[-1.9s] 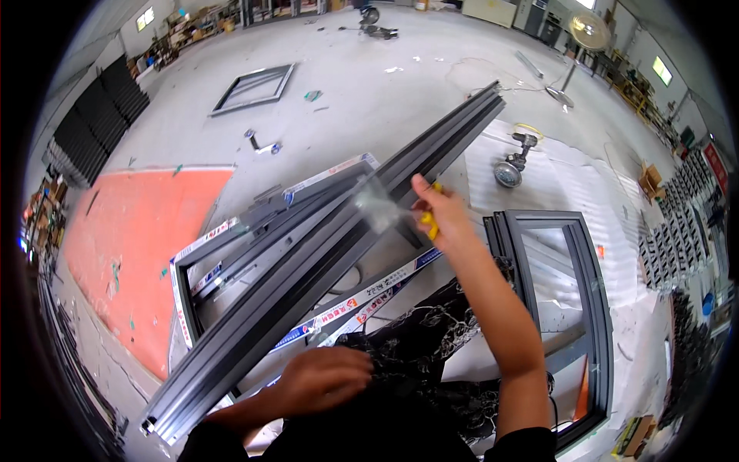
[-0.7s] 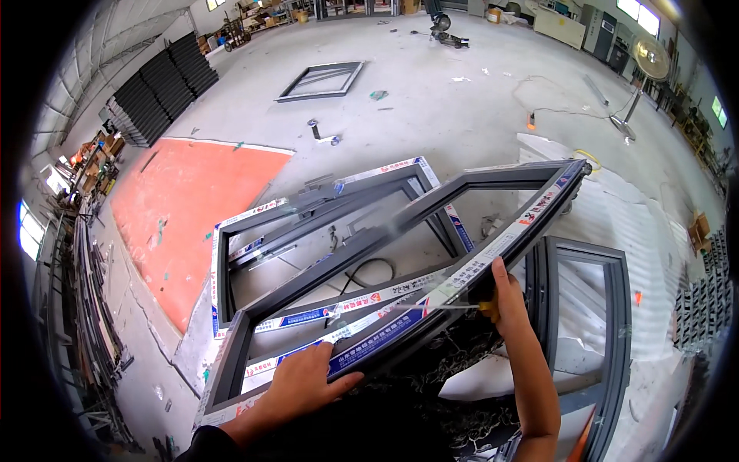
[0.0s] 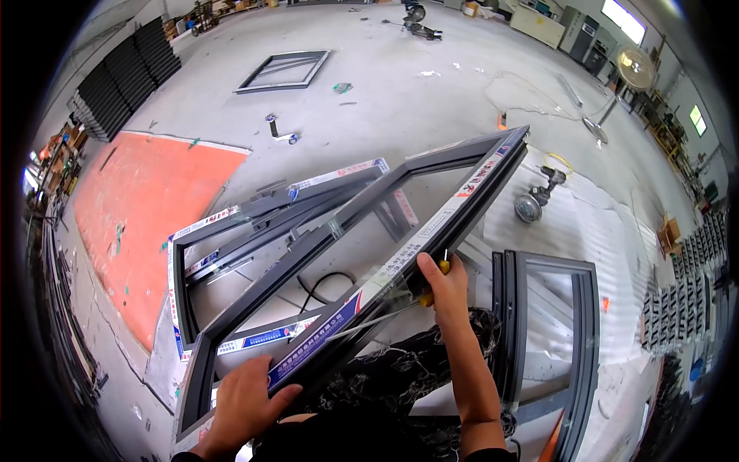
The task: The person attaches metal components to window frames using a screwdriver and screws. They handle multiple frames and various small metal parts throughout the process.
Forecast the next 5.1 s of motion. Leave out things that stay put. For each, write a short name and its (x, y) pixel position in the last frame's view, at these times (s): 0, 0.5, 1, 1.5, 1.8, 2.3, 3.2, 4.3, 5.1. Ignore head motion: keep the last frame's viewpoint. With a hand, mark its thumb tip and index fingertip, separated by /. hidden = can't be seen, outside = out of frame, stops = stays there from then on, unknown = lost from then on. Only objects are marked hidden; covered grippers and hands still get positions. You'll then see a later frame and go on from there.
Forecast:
gray window frame with printed tape: (352, 268) (341, 250) (333, 253) (321, 241) (333, 242) (338, 249) (461, 228) stops
plain gray window frame: (552, 358) (552, 358) (552, 358) (552, 358) (552, 358) (552, 358) (555, 397) (539, 390) (535, 393)
yellow T-handle screwdriver: (426, 298) (423, 272) (423, 254) (428, 298) (436, 300) (478, 397) outside outside outside
left hand: (298, 387)/(270, 362) (315, 357)/(294, 347) (271, 350)/(277, 374) (263, 321)/(258, 343) (282, 320)/(277, 333) (281, 318)/(274, 324) (529, 378)/(527, 372) (497, 354)/(509, 352) (488, 369)/(497, 366)
right hand: (422, 255)/(430, 252) (417, 232)/(420, 235) (417, 215)/(421, 224) (415, 286)/(424, 289) (433, 288)/(438, 281) (496, 377)/(492, 375) outside outside outside

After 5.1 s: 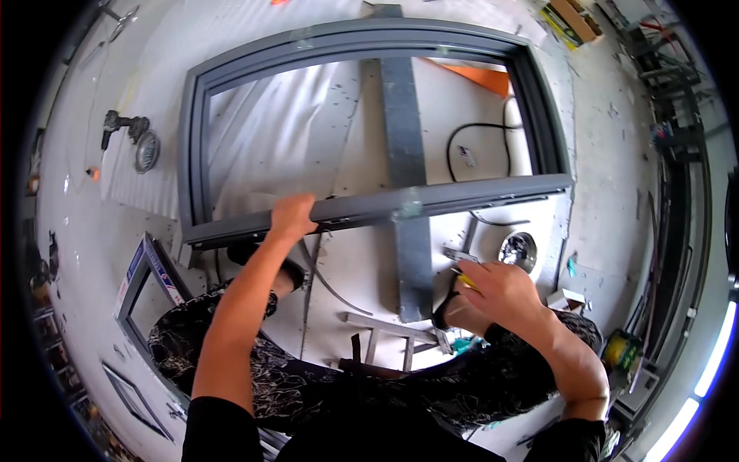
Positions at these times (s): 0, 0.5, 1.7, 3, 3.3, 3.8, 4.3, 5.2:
plain gray window frame: (369, 125) (401, 131) (383, 128) (397, 140) (395, 142) (409, 153) stops
yellow T-handle screwdriver: (466, 282) (474, 295) (465, 189) hidden (559, 245) (510, 268) (507, 270) (503, 274)
left hand: (314, 222)/(310, 207) (345, 245)/(337, 225) (338, 260)/(321, 245) (311, 253)/(300, 233) (313, 252)/(306, 227) (413, 294)/(412, 283) (396, 288)/(395, 281) (423, 278)/(421, 272)
right hand: (469, 293)/(473, 277) (475, 307)/(477, 293) (470, 199)/(469, 190) (488, 211)/(484, 202) (555, 250)/(560, 246) (509, 272)/(510, 269) (501, 256)/(512, 258) (508, 262)/(512, 260)

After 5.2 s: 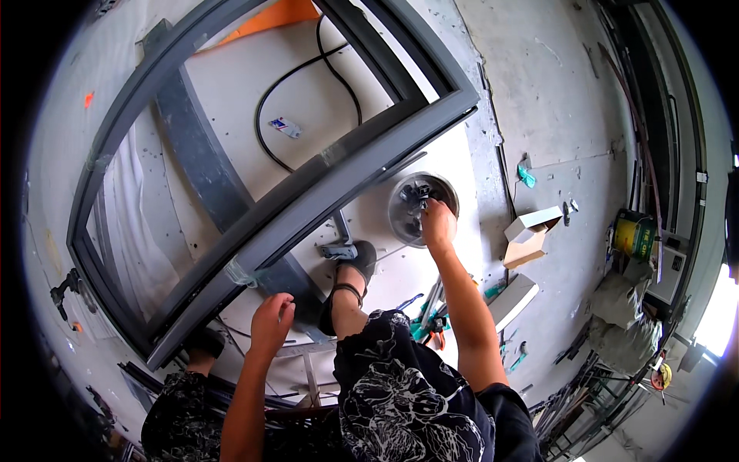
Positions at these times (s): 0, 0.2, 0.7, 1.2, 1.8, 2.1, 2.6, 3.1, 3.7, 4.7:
yellow T-handle screwdriver: (423, 231) (418, 236) (425, 226) (393, 257) (321, 325) (340, 279) (361, 271) (359, 267) (368, 267) (412, 269)
gray metal window handle: (339, 245) (339, 245) (339, 245) (339, 245) (339, 245) (339, 245) (339, 245) (339, 245) (339, 245) (351, 258)
small silver screw: hidden hidden hidden hidden (270, 284) (262, 277) (247, 284) (247, 285) (264, 274) hidden
left hand: (293, 308)/(290, 301) (299, 312)/(296, 305) (298, 313)/(295, 305) (304, 295)/(307, 290) (270, 282)/(279, 273) (252, 273)/(256, 267) (238, 279)/(241, 275) (236, 281)/(239, 276) (252, 274)/(257, 263) (346, 254)/(343, 257)
right hand: (424, 213)/(429, 208) (423, 211)/(428, 207) (427, 216)/(434, 210) (408, 231)/(413, 227) (297, 301)/(281, 290) (335, 238)/(330, 227) (367, 238)/(376, 234) (366, 237)/(377, 234) (376, 229)/(375, 232) (425, 228)/(420, 234)

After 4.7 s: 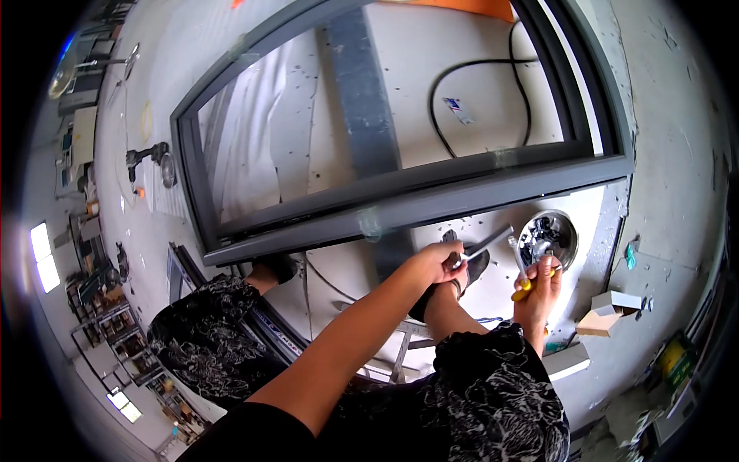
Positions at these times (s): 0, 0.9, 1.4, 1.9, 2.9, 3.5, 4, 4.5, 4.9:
plain gray window frame: (393, 104) (344, 109) (349, 115) (355, 115) (362, 136) (367, 148) (369, 152) stops
yellow T-handle screwdriver: (522, 290) (388, 247) (352, 216) (351, 208) (371, 247) (362, 254) stops
gray metal window handle: (464, 255) (332, 257) (327, 248) (324, 261) (341, 274) (319, 238) (326, 236) stops
small silver screw: hidden (347, 266) (331, 263) (359, 232) (354, 249) (348, 269) (342, 276) (338, 280) (334, 285)
left hand: (461, 249)/(456, 251) (342, 242)/(340, 249) (340, 235)/(338, 245) (317, 247)/(330, 251) (322, 271)/(343, 261) (310, 259)/(330, 245) (317, 261)/(336, 249) stops
right hand: (550, 260)/(543, 263) (364, 200)/(368, 204) (328, 190)/(330, 190) (328, 186)/(326, 189) (347, 227)/(350, 235) (341, 234)/(343, 240) (338, 234)/(343, 242) stops

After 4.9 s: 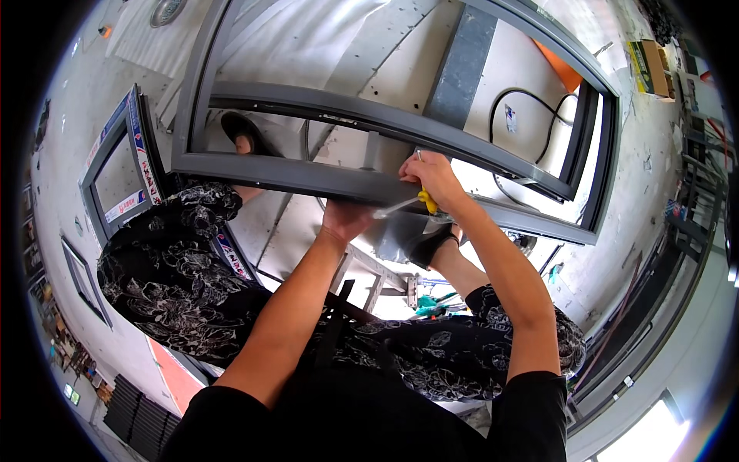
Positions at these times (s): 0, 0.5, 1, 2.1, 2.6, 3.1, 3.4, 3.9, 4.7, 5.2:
plain gray window frame: (396, 99) (397, 100) (394, 100) (414, 90) (413, 92) (409, 91) (407, 92) (407, 93) (404, 94) (401, 93)
yellow T-handle screwdriver: (426, 200) (427, 200) (425, 198) (469, 256) (452, 265) (449, 259) (445, 256) (447, 250) (442, 246) (441, 245)
gray metal window handle: (372, 155) (370, 153) (370, 152) (364, 146) (362, 149) (360, 148) stops
small silver screw: (379, 215) (377, 220) (370, 218) (381, 238) (363, 228) (365, 215) (366, 208) (375, 201) hidden hidden
left hand: (343, 177)/(368, 173) (342, 174)/(372, 172) (348, 174)/(372, 172) (337, 166)/(360, 164) (337, 166)/(361, 165) (331, 167)/(355, 165) stops
right hand: (409, 167)/(405, 174) (411, 168)/(406, 175) (410, 170)/(404, 174) (479, 221)/(473, 221) (460, 236)/(457, 236) (452, 241)/(455, 236) (449, 239)/(452, 233) (451, 237)/(456, 231) (446, 229)/(451, 225) (450, 232)/(450, 220)

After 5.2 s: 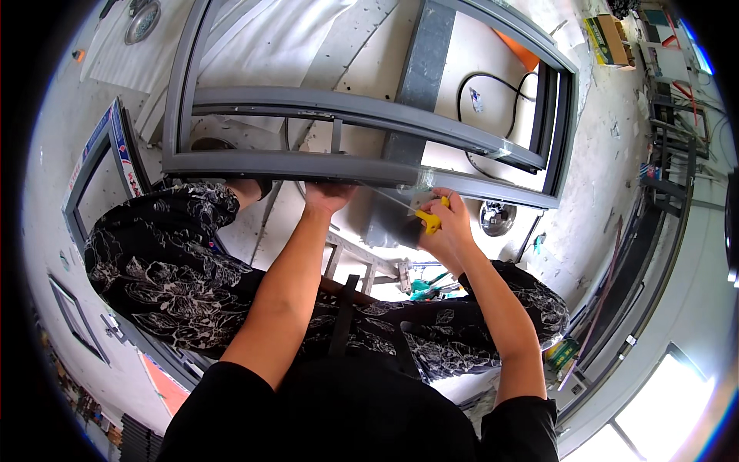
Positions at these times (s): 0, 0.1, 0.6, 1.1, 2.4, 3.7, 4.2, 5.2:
plain gray window frame: (375, 84) (379, 83) (371, 78) (361, 81) (355, 77) (345, 76) stops
yellow T-handle screwdriver: (428, 219) (431, 218) (384, 198) (375, 203) (368, 185) (376, 196) (379, 202) (384, 206)
right hand: (435, 205)/(433, 195) (437, 206)/(437, 192) (400, 216)/(396, 184) (382, 197)/(378, 182) (379, 198)/(369, 178) (385, 208)/(385, 180) (384, 210)/(384, 190) (387, 204)/(391, 190)

